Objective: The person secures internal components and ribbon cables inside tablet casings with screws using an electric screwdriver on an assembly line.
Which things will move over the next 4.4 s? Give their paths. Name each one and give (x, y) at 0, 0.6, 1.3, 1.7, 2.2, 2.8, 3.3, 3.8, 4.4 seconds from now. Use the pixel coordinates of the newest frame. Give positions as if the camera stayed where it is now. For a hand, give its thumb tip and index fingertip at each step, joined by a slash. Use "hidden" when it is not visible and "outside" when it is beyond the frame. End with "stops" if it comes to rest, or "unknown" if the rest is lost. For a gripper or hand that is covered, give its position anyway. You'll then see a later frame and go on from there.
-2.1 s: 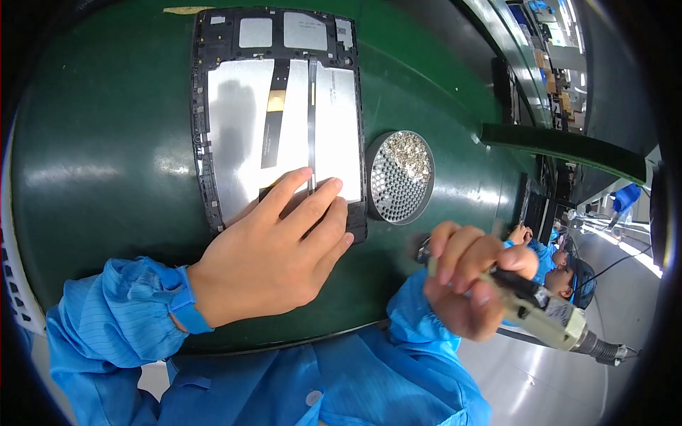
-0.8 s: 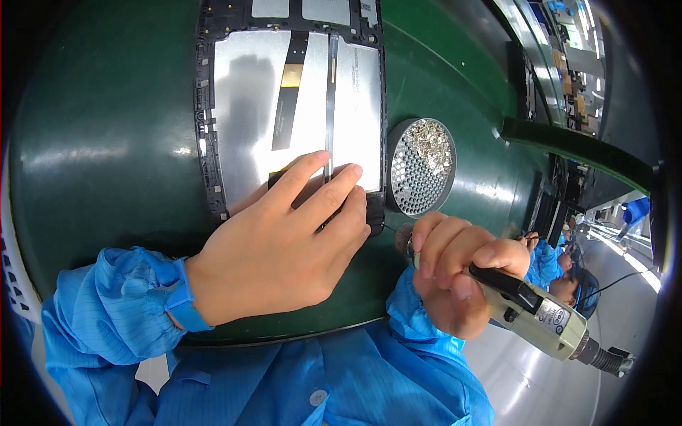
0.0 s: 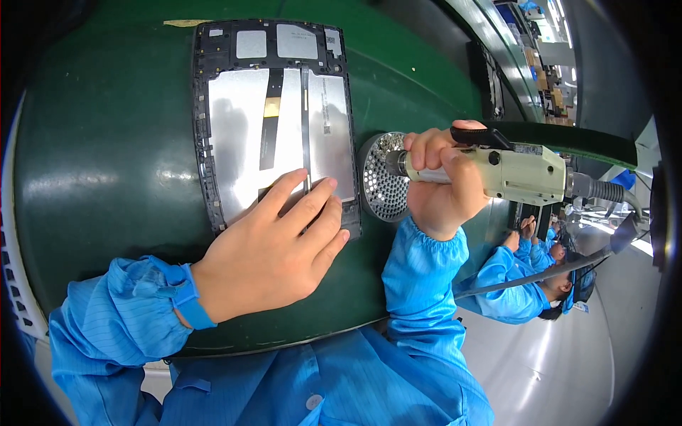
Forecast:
pale green electric screwdriver: (506, 174) (496, 163) (494, 321) (493, 309) (508, 319) (486, 356) (493, 365) (507, 350) (491, 319)
tablet casing with ribbon cables: (277, 128) (277, 128) (273, 133) (283, 133) (300, 134) (271, 127) (281, 134) (302, 141) (276, 128)
left hand: (319, 250)/(334, 232) (310, 246)/(321, 229) (309, 270)/(312, 253) (318, 264)/(324, 247) (340, 258)/(348, 240) (312, 271)/(317, 248) (322, 277)/(326, 257) (336, 280)/(341, 258) (312, 259)/(318, 243)
right hand: (450, 153)/(459, 121) (431, 141)/(443, 113) (418, 309)/(451, 261) (424, 300)/(449, 255) (452, 324)/(481, 286) (417, 353)/(452, 318) (429, 360)/(469, 330) (446, 349)/(482, 320) (437, 316)/(469, 271)

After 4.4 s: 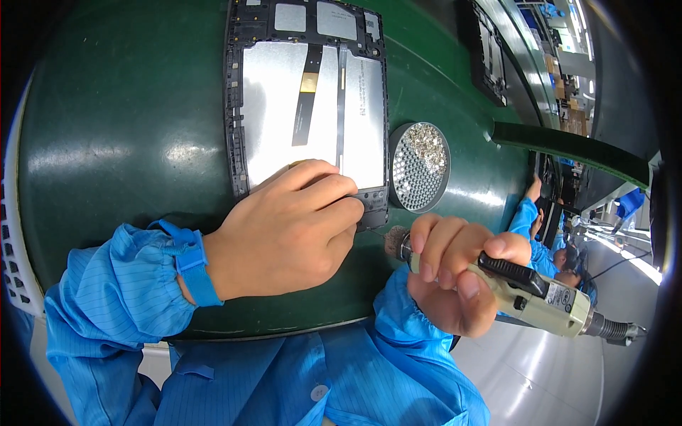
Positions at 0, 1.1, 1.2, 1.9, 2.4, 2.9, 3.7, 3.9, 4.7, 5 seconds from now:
pale green electric screwdriver: (524, 293) (523, 273) (522, 276) (517, 298) (540, 238) (520, 231) (513, 223) stops
tablet casing with ribbon cables: (307, 109) (342, 120) (334, 117) (329, 112) (342, 118) (359, 131) (365, 151) (369, 153) stops
left hand: (336, 243)/(344, 226) (355, 244)/(364, 230) (353, 244)/(362, 230) (351, 239)/(360, 225) (331, 239)/(347, 230) (308, 239)/(335, 229) (313, 221)/(333, 219) (309, 222)/(329, 220) (301, 236)/(324, 226) (299, 237)/(319, 228)
right hand: (472, 293)/(505, 246) (473, 272)/(497, 230) (470, 272)/(495, 230) (450, 279)/(476, 243) (514, 215)/(528, 195) (493, 210)/(507, 193) (486, 211)/(501, 193) stops

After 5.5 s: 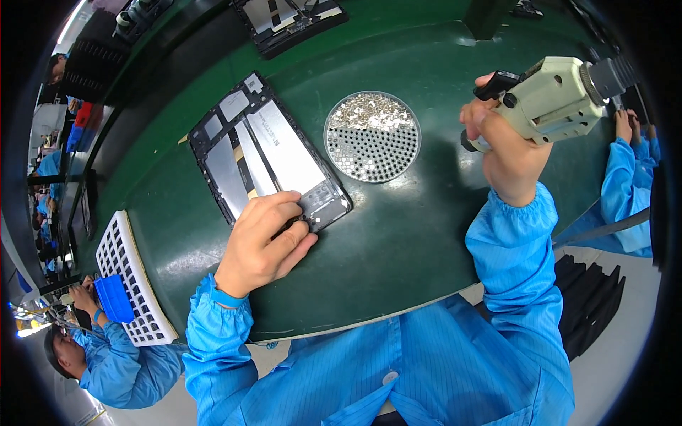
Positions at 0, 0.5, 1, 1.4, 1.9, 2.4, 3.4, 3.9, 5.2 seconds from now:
pale green electric screwdriver: (541, 103) (545, 109) (543, 111) (545, 100) (541, 87) (529, 70) (542, 77) (470, 94) (390, 143)
tablet casing with ribbon cables: (267, 159) (230, 159) (173, 73) (161, 94) (161, 94) (161, 94) (161, 94) (161, 94) hidden
tablet casing with ribbon cables: (291, 19) (291, 19) (291, 19) (264, 17) (240, 46) (251, 175) (257, 178) (260, 169) (287, 161)
left hand: (308, 237)/(304, 226) (295, 224)/(289, 210) (194, 120)/(192, 88) (269, 65)/(270, 29) (234, 96)/(235, 56) (283, 263)/(269, 219) (331, 240)/(324, 228) (323, 241)/(333, 221) (344, 227)/(354, 211)
right hand: (485, 111)/(484, 77) (497, 107)/(505, 80) (496, 112)/(502, 81) (510, 101)/(518, 61) (514, 98)/(514, 59) (495, 86)/(487, 45) (504, 89)/(499, 47) (415, 116)/(417, 52) (390, 179)/(379, 92)

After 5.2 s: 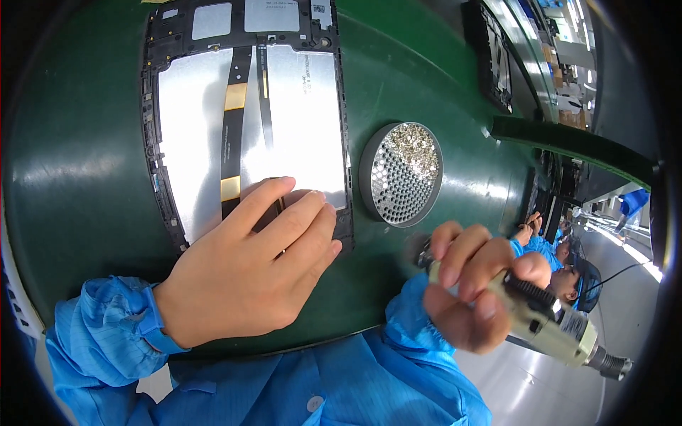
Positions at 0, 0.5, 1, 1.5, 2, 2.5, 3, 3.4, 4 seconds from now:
pale green electric screwdriver: (530, 316) (515, 319) (505, 361) (527, 335) (530, 252) (536, 283) outside (466, 425) (529, 380)
tablet casing with ribbon cables: (250, 128) (257, 127) (234, 133) (233, 131) (242, 129) (232, 133) stops
left hand: (306, 259)/(325, 245) (315, 259)/(329, 243) (300, 271)/(314, 255) (295, 268)/(315, 254) (300, 261)/(323, 250) (288, 279)/(291, 268) (277, 288)/(272, 284) (281, 287)/(280, 278) (281, 287)/(280, 275)
right hand: (488, 313)/(535, 259) (430, 319)/(491, 274) (430, 354)/(480, 306) (469, 322)/(521, 273) (479, 228)/(512, 187) (506, 271)/(546, 217) (379, 406)/(454, 372) (369, 391)/(430, 355) (462, 358)/(520, 317)

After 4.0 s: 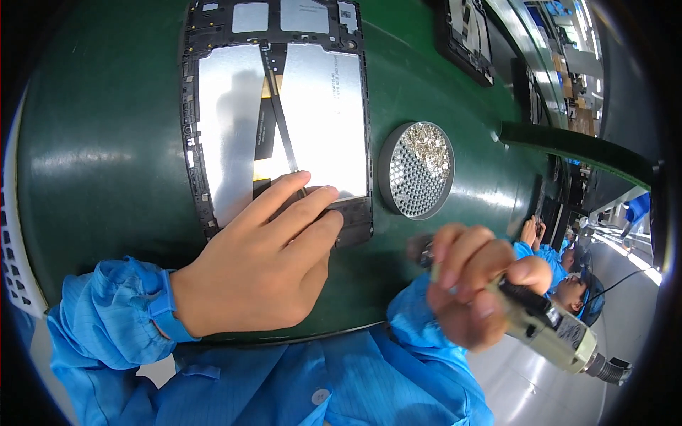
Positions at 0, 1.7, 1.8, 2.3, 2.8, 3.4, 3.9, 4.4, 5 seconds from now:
pale green electric screwdriver: (538, 323) (509, 206) (509, 206) (512, 198) (513, 204) (530, 215) (531, 217) (537, 234) (535, 177)
tablet casing with ribbon cables: (277, 122) outside stops
tablet casing with ribbon cables: (467, 36) (482, 2) outside (500, 4) (545, 36) (343, 159) (339, 138) (299, 114) (283, 105)
left hand: (313, 259)/(314, 248) (377, 0)/outside outside outside outside (255, 258)/(257, 234) (322, 230)/(341, 214) (322, 244)/(334, 232) (327, 236)/(344, 219)
right hand: (479, 307)/(523, 266) (491, 191)/(503, 183) (493, 191)/(505, 183) (493, 184)/(504, 175) (490, 187)/(510, 179) (504, 193)/(517, 180) (505, 195)/(518, 180) (513, 207)/(527, 187) (464, 149)/(497, 118)

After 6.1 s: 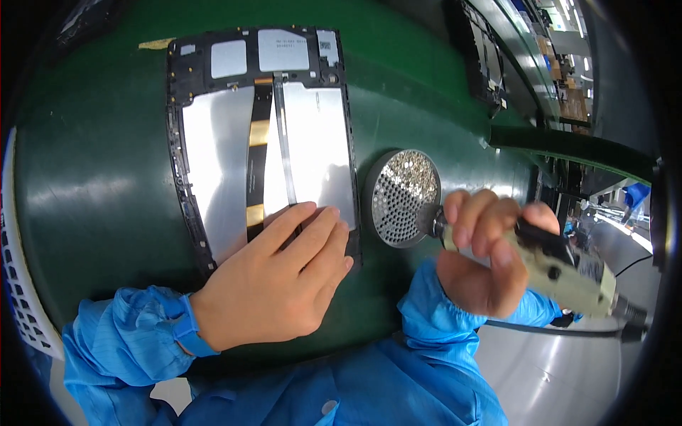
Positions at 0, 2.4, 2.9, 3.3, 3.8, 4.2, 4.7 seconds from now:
pale green electric screwdriver: (546, 266) (526, 207) (523, 213) (487, 392) (464, 395) (457, 406) (528, 352)
right hand: (502, 256)/(536, 200) (450, 179)/(478, 141) (460, 186)/(495, 145) (408, 370)/(456, 339) (377, 363)/(420, 335) (360, 361)/(403, 340) (475, 321)/(517, 294)

